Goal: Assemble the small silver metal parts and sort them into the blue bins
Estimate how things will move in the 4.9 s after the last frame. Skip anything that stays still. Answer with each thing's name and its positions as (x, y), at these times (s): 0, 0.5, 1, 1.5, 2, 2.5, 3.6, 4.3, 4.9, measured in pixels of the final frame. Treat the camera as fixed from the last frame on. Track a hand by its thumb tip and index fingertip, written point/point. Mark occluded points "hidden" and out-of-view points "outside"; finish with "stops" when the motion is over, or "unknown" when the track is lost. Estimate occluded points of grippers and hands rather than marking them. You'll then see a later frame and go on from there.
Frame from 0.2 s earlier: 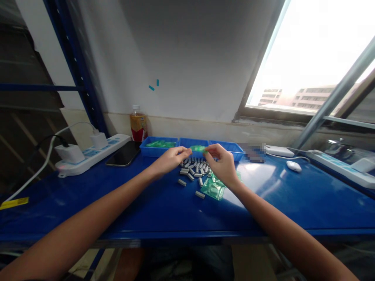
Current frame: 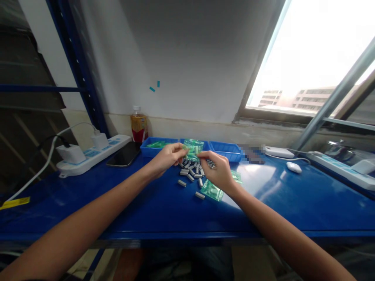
small green plastic bag: (193, 149) (162, 144) hidden hidden hidden hidden hidden hidden hidden
small green plastic bag: hidden (234, 179) (234, 176) (204, 157) (192, 150) (201, 156) (196, 154) (189, 146) (192, 151)
left hand: (191, 149)/(187, 154) (165, 146)/(162, 146) (185, 162)/(185, 159) (199, 154)/(200, 164) (188, 153)/(187, 147) (195, 161)/(198, 162) (196, 158)/(195, 156) (187, 147)/(187, 151) (192, 154)/(194, 160)
right hand: (203, 161)/(197, 159) (230, 147)/(225, 145) (234, 175)/(230, 169) (211, 157)/(208, 159) (205, 163)/(203, 164) (203, 160)/(199, 157) (201, 160)/(202, 162) (199, 157)/(191, 152) (199, 159)/(192, 153)

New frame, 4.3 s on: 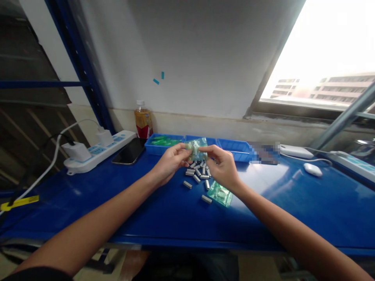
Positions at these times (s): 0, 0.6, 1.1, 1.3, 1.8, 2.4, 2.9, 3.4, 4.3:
small green plastic bag: (196, 149) (200, 156) (165, 125) hidden hidden hidden hidden hidden hidden
small green plastic bag: (229, 184) (229, 184) (229, 184) (229, 184) (227, 173) (183, 171) (184, 170) (200, 159) (203, 152)
left hand: (194, 149)/(194, 151) (200, 157)/(201, 162) (161, 128)/(165, 126) (166, 139)/(164, 143) (195, 149)/(193, 151) (191, 152)/(190, 152) (179, 174)/(176, 166) (188, 159)/(192, 164) (197, 164)/(201, 164)
right hand: (207, 160)/(198, 153) (207, 161)/(199, 154) (219, 156)/(208, 147) (228, 167)/(223, 161) (229, 166)/(223, 168) (197, 163)/(194, 160) (192, 172)/(190, 169) (205, 152)/(202, 161) (208, 152)/(210, 162)

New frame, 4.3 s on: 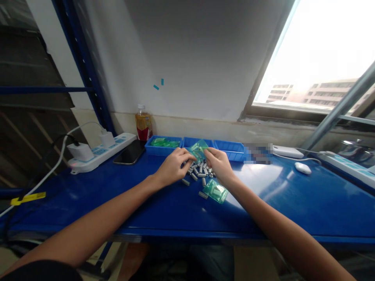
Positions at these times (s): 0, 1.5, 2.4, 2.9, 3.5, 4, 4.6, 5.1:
silver metal cylinder: (186, 182) (183, 184) (194, 160) (196, 159) (194, 160) (207, 145) hidden hidden
small silver metal part: hidden hidden hidden hidden hidden hidden (180, 161) (193, 157)
left hand: (194, 161)/(197, 161) (180, 152)/(185, 152) (194, 163)/(194, 159) (193, 158)/(193, 163) (193, 161)/(193, 161) (179, 161)/(181, 157) (178, 162)/(178, 164) (191, 162)/(196, 157)
right hand: (203, 150)/(205, 160) (186, 186)/(188, 185) (197, 160)/(199, 167) (196, 165)/(194, 157) (196, 161)/(196, 162) (207, 146)/(208, 148) (195, 165)/(193, 157) (194, 162)/(194, 163)

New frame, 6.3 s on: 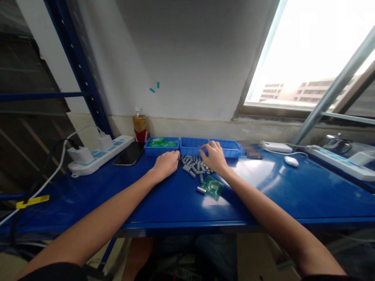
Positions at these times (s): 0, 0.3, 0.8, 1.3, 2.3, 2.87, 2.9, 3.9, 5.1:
small silver metal part: hidden hidden hidden hidden (186, 156) (191, 158) (191, 158) (209, 147) hidden
small silver metal part: hidden hidden hidden hidden hidden hidden hidden (187, 169) (190, 155)
left hand: (178, 161)/(178, 160) (186, 155)/(187, 157) (190, 161)/(192, 153) (188, 155)/(187, 161) (186, 158)/(185, 162) (188, 161)/(189, 159) (188, 161)/(189, 160) (185, 171)/(184, 170) (187, 155)/(187, 161)
right hand: (200, 150)/(201, 149) (191, 163)/(189, 157) (193, 157)/(194, 163) (192, 159)/(190, 157) (189, 165)/(188, 159) (190, 159)/(195, 167) (190, 159)/(195, 167) (208, 146)/(211, 148) (190, 161)/(190, 155)

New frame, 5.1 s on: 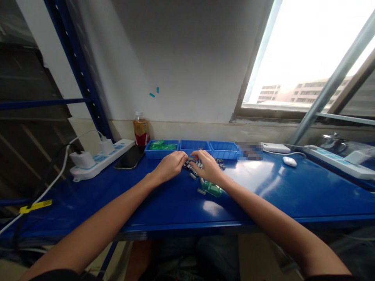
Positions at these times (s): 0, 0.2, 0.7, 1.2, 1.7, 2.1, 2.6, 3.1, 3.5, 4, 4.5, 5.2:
small silver metal part: (190, 157) (190, 157) (209, 147) hidden hidden hidden hidden hidden hidden hidden hidden hidden
small silver metal part: hidden hidden hidden (185, 162) (190, 158) (191, 158) (202, 148) hidden hidden hidden hidden hidden
small silver metal part: hidden hidden hidden hidden hidden hidden hidden (187, 160) (191, 160) (190, 157) (203, 149) hidden
left hand: (187, 157)/(187, 163) (187, 158)/(187, 164) (182, 168)/(183, 166) (185, 164)/(185, 164) (190, 162)/(191, 159) (188, 157)/(189, 162) (188, 168)/(186, 166) (188, 159)/(186, 167) (192, 162)/(192, 161) (185, 155)/(187, 161) (188, 166)/(186, 166) (190, 163)/(190, 162)
right hand: (190, 163)/(190, 157) (193, 159)/(193, 159) (208, 148)/(209, 148) (202, 155)/(202, 150) (192, 161)/(194, 165) (191, 162)/(191, 159) (204, 149)/(206, 148) (190, 166)/(190, 164) (194, 159)/(195, 165) (194, 157)/(194, 160) (202, 152)/(203, 150) (192, 162)/(191, 163)

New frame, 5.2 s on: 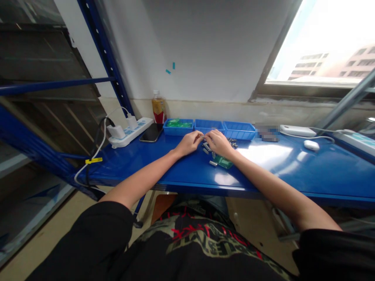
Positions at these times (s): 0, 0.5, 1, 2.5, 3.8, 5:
small silver metal part: (203, 137) (210, 125) hidden hidden hidden hidden
small silver metal part: hidden hidden (203, 135) (214, 126) hidden hidden
small silver metal part: hidden hidden hidden hidden (201, 136) (206, 130)
left hand: (203, 138)/(204, 138) (202, 139)/(202, 135) (202, 136)/(201, 138) (197, 138)/(193, 138) (200, 138)/(203, 136) (203, 132)/(204, 130)
right hand: (205, 138)/(205, 139) (211, 126)/(212, 129) (205, 138)/(204, 133) (215, 124)/(217, 123) (212, 124)/(214, 123) (208, 133)/(207, 131)

